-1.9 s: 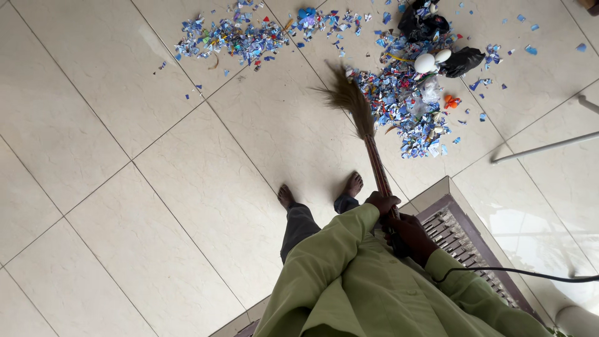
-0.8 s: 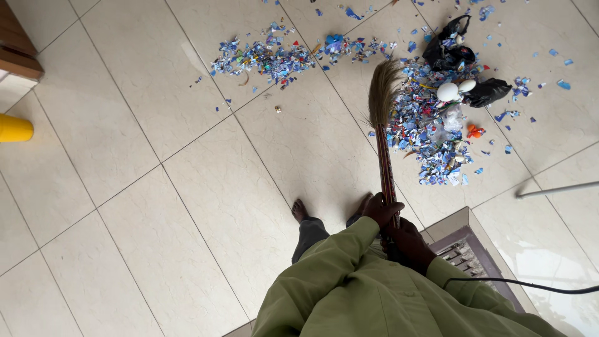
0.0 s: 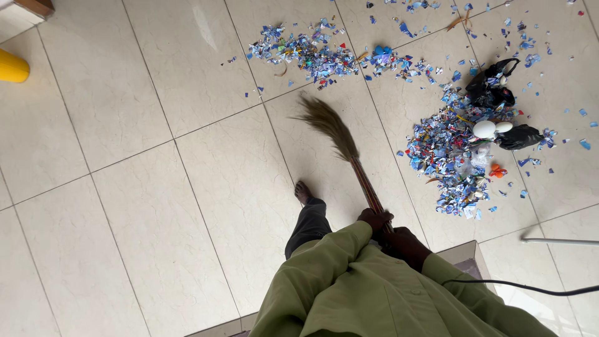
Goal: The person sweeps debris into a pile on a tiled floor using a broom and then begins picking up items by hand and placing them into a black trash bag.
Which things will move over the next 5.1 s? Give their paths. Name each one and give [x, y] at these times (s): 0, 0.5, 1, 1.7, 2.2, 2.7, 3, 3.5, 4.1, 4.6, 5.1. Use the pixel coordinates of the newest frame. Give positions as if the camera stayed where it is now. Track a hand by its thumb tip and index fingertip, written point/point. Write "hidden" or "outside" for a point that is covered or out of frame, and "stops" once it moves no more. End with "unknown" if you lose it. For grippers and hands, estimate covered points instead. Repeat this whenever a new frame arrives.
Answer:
grass broom with red handle: [357, 167] [357, 120] [239, 108] [366, 86] [401, 70] [336, 34] [258, 10] [195, 47] [337, 31] [378, 39] [386, 10]
pile of blue paper scraps: [451, 150] [451, 150] [451, 150] [438, 116] [444, 99] [412, 93] [412, 93] [412, 93] [427, 71] [445, 60] [442, 46]
small bright blue plastic piece: [383, 52] [383, 52] [383, 52] [383, 52] outside [463, 33] stops
curved yellow strip: hidden hidden hidden [293, 2] [306, 50] [306, 50] [306, 50] [306, 50] [347, 30] outside [430, 90]
left hand: [394, 212]/[389, 220] [373, 183]/[366, 185] [290, 138]/[285, 146] [383, 130]/[372, 140] [390, 131]/[381, 128] [335, 89]/[331, 89] [277, 64]/[273, 70] [233, 80]/[233, 91] [344, 81]/[334, 91] [367, 92]/[359, 92] [372, 73]/[366, 72]
right hand: [383, 248]/[380, 243] [358, 200]/[354, 204] [284, 157]/[292, 164] [362, 138]/[361, 146] [365, 120]/[358, 129] [306, 88]/[303, 95] [250, 73]/[253, 85] [217, 88]/[227, 96] [322, 73]/[317, 80] [343, 75]/[338, 82] [346, 71]/[343, 78]

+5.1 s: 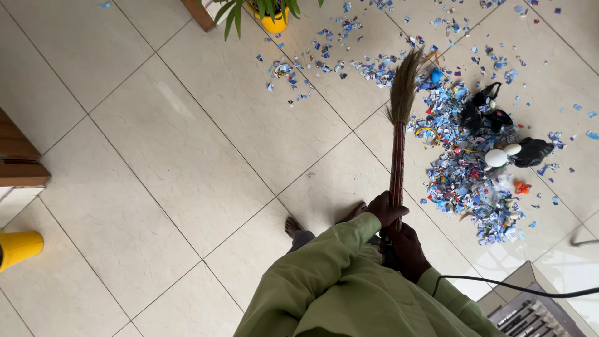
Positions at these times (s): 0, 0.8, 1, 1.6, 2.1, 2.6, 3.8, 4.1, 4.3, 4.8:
grass broom with red handle: [398, 152] [296, 153] [326, 132] [366, 85] [275, 69] [324, 72] [302, 48] [275, 44] [291, 30] [370, 12]
pile of blue paper scraps: [463, 168] [463, 168] [446, 138] [418, 95] [405, 68] [442, 91] [454, 125] [454, 125] [454, 125] [445, 78]
left hand: [406, 211]/[395, 202] [334, 176]/[333, 183] [357, 167]/[350, 177] [365, 139]/[356, 139] [312, 104]/[304, 113] [349, 108]/[339, 119] [339, 89]/[330, 95] [308, 74]/[303, 84] [319, 63]/[308, 74] [357, 55]/[353, 61]
right hand: [387, 226]/[384, 231] [331, 196]/[338, 203] [343, 181]/[347, 192] [347, 151]/[343, 158] [301, 114]/[303, 120] [333, 113]/[335, 123] [333, 101]/[334, 109] [301, 75]/[307, 83] [303, 66]/[306, 77] [335, 61]/[331, 69]

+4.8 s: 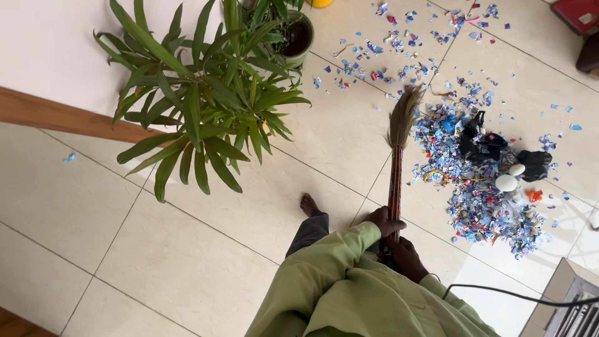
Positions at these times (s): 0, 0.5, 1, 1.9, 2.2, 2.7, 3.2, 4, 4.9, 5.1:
grass broom with red handle: [396, 172] [335, 158] [385, 144] [415, 156] [459, 170] [413, 125] [395, 93] [355, 74] [408, 59] [443, 75]
pile of blue paper scraps: [473, 187] [482, 186] [514, 175] [532, 175] [535, 174] [540, 173] [499, 149] [486, 161] [486, 161] [492, 160]
left hand: [404, 225]/[393, 216] [363, 198]/[354, 200] [404, 180]/[395, 187] [426, 202]/[413, 202] [457, 215]/[440, 212] [433, 175]/[415, 173] [415, 136]/[400, 140] [385, 108]/[373, 120] [419, 105]/[404, 111] [441, 124]/[425, 125]
right hand: [385, 237]/[382, 242] [355, 219]/[356, 225] [391, 194]/[390, 202] [418, 215]/[413, 221] [440, 222]/[433, 227] [426, 193]/[423, 198] [401, 156]/[397, 162] [377, 123]/[372, 125] [415, 107]/[412, 115] [438, 121]/[434, 128]

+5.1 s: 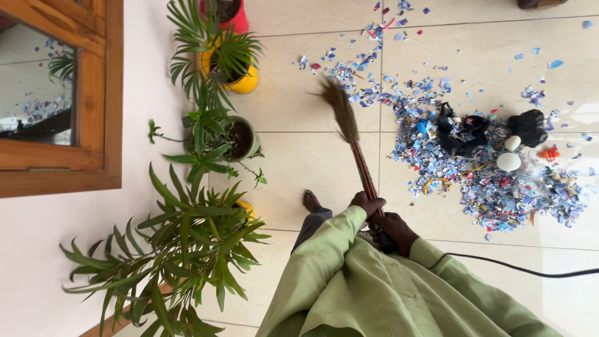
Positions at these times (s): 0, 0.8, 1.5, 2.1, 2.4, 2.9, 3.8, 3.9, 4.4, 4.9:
grass broom with red handle: [359, 159] [368, 173] [406, 157] [368, 97] [314, 77] [320, 87] [319, 71] [324, 76] [418, 94] [400, 35]
pile of blue paper scraps: [473, 168] [478, 169] [478, 169] [478, 169] [478, 169] [430, 97] [466, 95] [466, 95] [495, 93] [475, 165]
left hand: [384, 200]/[373, 201] [394, 216]/[382, 217] [422, 208]/[401, 199] [384, 153]/[373, 151] [340, 126]/[332, 127] [338, 131]/[331, 137] [343, 111]/[335, 117] [350, 117]/[342, 125] [419, 145]/[402, 146] [409, 95]/[395, 94]
right hand: [371, 218]/[371, 224] [386, 236]/[384, 240] [405, 225]/[401, 229] [366, 175]/[366, 179] [326, 145]/[327, 148] [319, 137]/[317, 144] [329, 118]/[329, 126] [336, 123]/[336, 129] [400, 154]/[393, 160] [386, 114]/[385, 118]

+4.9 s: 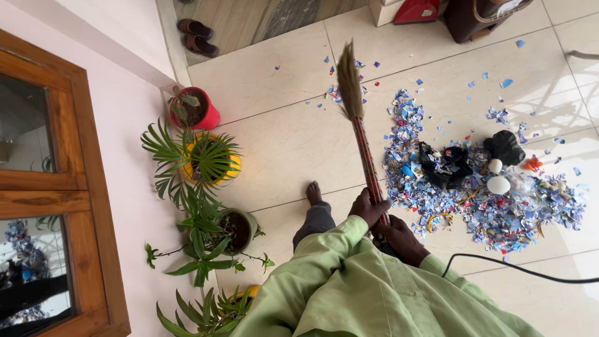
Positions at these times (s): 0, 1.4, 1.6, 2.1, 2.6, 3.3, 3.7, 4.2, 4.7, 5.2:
grass broom with red handle: [364, 148] [310, 76] [280, 70] [302, 72] [364, 93] [428, 162] [516, 247] [433, 279] [428, 154] [437, 134]
pile of blue paper scraps: [468, 195] [468, 195] [468, 195] [468, 195] [452, 161] [468, 182] [468, 182] [468, 182] [480, 147] [494, 115]
crumpled black plastic bag with loop: [445, 165] [445, 165] [445, 165] [445, 165] [445, 165] [445, 165] [445, 165] [445, 165] [509, 109] [515, 10]
curved yellow strip: [434, 220] [434, 220] [434, 220] [434, 220] [434, 220] [434, 220] [434, 220] [434, 220] [506, 133] [487, 111]
left hand: [389, 202]/[375, 197] [329, 120]/[320, 123] [308, 110]/[301, 114] [323, 110]/[316, 117] [364, 141]/[357, 140] [416, 217]/[405, 205] [459, 287]/[455, 271] [395, 292]/[386, 283] [407, 182]/[401, 184] [411, 177]/[408, 180]
right hand: [374, 227]/[374, 229] [317, 143]/[317, 146] [293, 121]/[295, 125] [305, 112]/[305, 117] [341, 144]/[341, 150] [394, 221]/[393, 223] [432, 278]/[429, 276] [393, 265]/[388, 267] [388, 173]/[392, 179] [391, 174]/[398, 183]

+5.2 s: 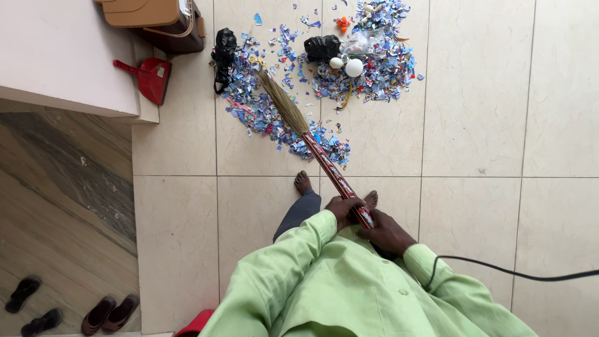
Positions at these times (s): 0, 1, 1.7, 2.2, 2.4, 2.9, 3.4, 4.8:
grass broom with red handle: [324, 159] [413, 239] [260, 188] [287, 189] [315, 203] [383, 221] [282, 175] [481, 200]
pile of blue paper scraps: [314, 84] [325, 126] [287, 98] [284, 90] [284, 90] [284, 90] [272, 86] [366, 88]
small bright blue plastic piece: [307, 148] [307, 148] [205, 118] [201, 82] stops
curved yellow strip: [301, 75] [257, 61] [257, 61] hidden hidden hidden hidden hidden
left hand: [361, 201]/[362, 201] [425, 289]/[413, 286] [288, 207]/[286, 214] [330, 233]/[327, 235] [353, 248]/[350, 251] [400, 277]/[393, 281] [308, 201]/[308, 206] [488, 248]/[474, 250]
right hand: [358, 231]/[365, 218] [403, 313]/[409, 315] [268, 242]/[279, 240] [312, 277]/[324, 267] [341, 288]/[351, 279] [380, 305]/[388, 304] [297, 237]/[307, 233] [467, 277]/[468, 277]

